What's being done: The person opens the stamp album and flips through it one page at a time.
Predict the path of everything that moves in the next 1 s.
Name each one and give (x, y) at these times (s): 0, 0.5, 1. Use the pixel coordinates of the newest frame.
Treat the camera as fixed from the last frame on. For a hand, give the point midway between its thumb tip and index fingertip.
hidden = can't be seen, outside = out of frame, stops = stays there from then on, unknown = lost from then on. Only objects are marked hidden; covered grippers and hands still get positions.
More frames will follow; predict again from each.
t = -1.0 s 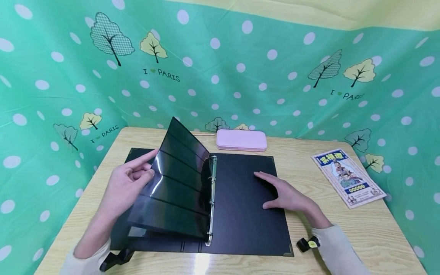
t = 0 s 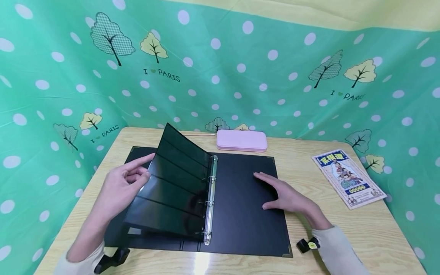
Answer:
left hand: (147, 165) (136, 177) (140, 186)

